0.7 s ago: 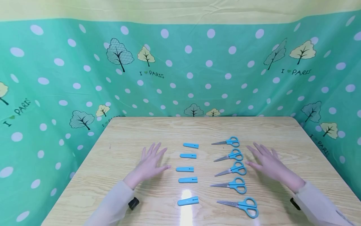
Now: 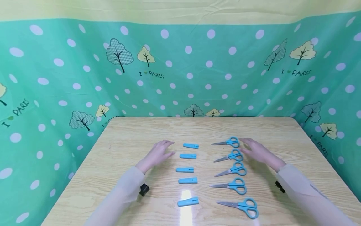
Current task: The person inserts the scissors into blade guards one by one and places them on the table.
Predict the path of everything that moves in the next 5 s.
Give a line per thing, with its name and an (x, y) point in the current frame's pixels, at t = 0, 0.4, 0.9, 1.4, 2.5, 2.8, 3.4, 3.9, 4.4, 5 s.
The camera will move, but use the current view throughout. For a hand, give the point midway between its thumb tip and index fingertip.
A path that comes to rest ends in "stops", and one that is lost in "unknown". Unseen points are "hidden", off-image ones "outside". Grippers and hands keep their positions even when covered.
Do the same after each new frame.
blue-handled scissors: (227, 143) (227, 143) (227, 142) (228, 142) (227, 143) (227, 142) (228, 141) (229, 146) (229, 154) (228, 161)
blue blade guard: (191, 146) (191, 146) (191, 146) (191, 146) (192, 146) (192, 146) (192, 145) (193, 149) (194, 155) (195, 161)
left hand: (172, 148) (177, 145) (183, 143) (188, 145) (190, 147) (190, 148) (189, 148) (191, 151) (192, 158) (192, 165)
right hand: (239, 144) (236, 141) (233, 141) (232, 142) (232, 142) (232, 143) (234, 143) (236, 148) (237, 157) (235, 163)

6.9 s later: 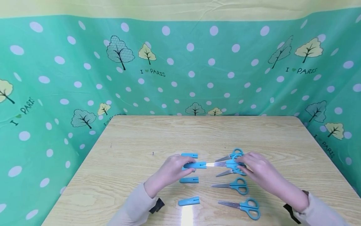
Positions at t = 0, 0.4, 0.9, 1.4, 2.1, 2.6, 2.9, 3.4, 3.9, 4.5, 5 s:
blue-handled scissors: (227, 164) (224, 165) (222, 165) (222, 165) (218, 166) (217, 168) (214, 165) (200, 160) (186, 155) (171, 151) (162, 149)
blue blade guard: (196, 165) (200, 166) (204, 166) (205, 166) (207, 167) (206, 169) (202, 167) (189, 162) (175, 159) (161, 157) (152, 154)
left hand: (194, 168) (198, 169) (201, 169) (202, 170) (203, 171) (203, 172) (199, 171) (187, 165) (173, 161) (159, 159) (150, 157)
right hand: (236, 166) (232, 168) (228, 168) (227, 168) (222, 169) (221, 170) (221, 168) (229, 167) (238, 166) (246, 167) (251, 166)

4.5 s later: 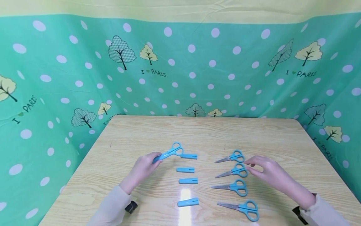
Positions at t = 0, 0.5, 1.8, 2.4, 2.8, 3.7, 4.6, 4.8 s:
blue-handled scissors: (171, 152) (162, 149) (153, 150) (151, 151) stops
blue blade guard: (161, 157) (152, 155) (145, 155) (144, 156) (144, 157) (141, 161) stops
left hand: (159, 159) (150, 157) (140, 157) (140, 158) (140, 159) (139, 162) (157, 155) (162, 155)
right hand: (246, 168) (251, 167) (254, 167) (254, 166) (254, 167) (254, 167) (248, 161) (245, 160)

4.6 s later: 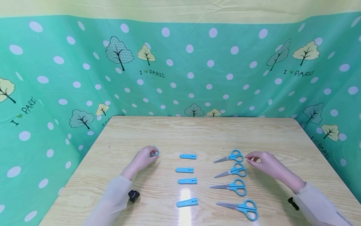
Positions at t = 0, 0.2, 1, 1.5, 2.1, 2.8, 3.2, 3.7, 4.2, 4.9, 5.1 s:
blue-handled scissors: (230, 157) (230, 157) (230, 157) (230, 157) (230, 157) (230, 157) (230, 155) (231, 154) (228, 161) (226, 165) (225, 166)
blue blade guard: (188, 156) (188, 156) (188, 156) (189, 157) (189, 157) (189, 157) (189, 156) (189, 156) (190, 160) (192, 164) (194, 165)
left hand: (156, 156) (161, 155) (180, 156) (185, 158) (186, 159) (186, 159) (186, 158) (186, 159) (187, 163) (190, 168) (191, 169)
right hand: (246, 161) (244, 159) (237, 157) (235, 157) (234, 157) (235, 157) (236, 157) (238, 157) (236, 165) (235, 168) (232, 168)

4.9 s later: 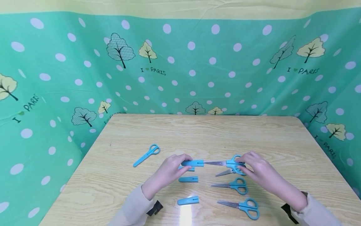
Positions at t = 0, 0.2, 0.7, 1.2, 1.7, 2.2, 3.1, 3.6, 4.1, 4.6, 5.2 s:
blue-handled scissors: (227, 164) (226, 165) (222, 166) (221, 167) (221, 168) (221, 168) (220, 169) (218, 168) (216, 167) (202, 157) (188, 147)
blue blade guard: (193, 163) (195, 164) (198, 165) (200, 167) (201, 168) (201, 168) (205, 169) (206, 169) (203, 167) (191, 158) (179, 149)
left hand: (191, 166) (192, 167) (195, 168) (197, 169) (198, 172) (198, 171) (201, 173) (202, 173) (200, 170) (189, 161) (177, 151)
right hand: (236, 167) (234, 167) (229, 170) (228, 171) (229, 171) (226, 171) (227, 172) (223, 171) (220, 169) (229, 168) (240, 170)

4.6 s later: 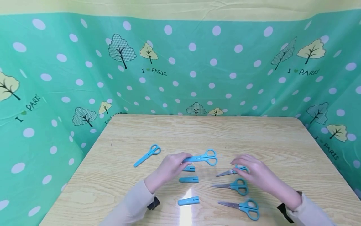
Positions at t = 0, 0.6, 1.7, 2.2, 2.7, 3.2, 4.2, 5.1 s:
blue-handled scissors: (203, 158) (189, 148) (184, 143) stops
blue blade guard: (192, 159) (180, 150) (176, 145) (175, 146) stops
left hand: (190, 162) (178, 152) (174, 146) (173, 148) (172, 150) (173, 151) (182, 162) (185, 170)
right hand: (230, 169) (241, 170) (250, 171) (249, 172) (250, 172) (250, 172) (243, 169) (240, 171)

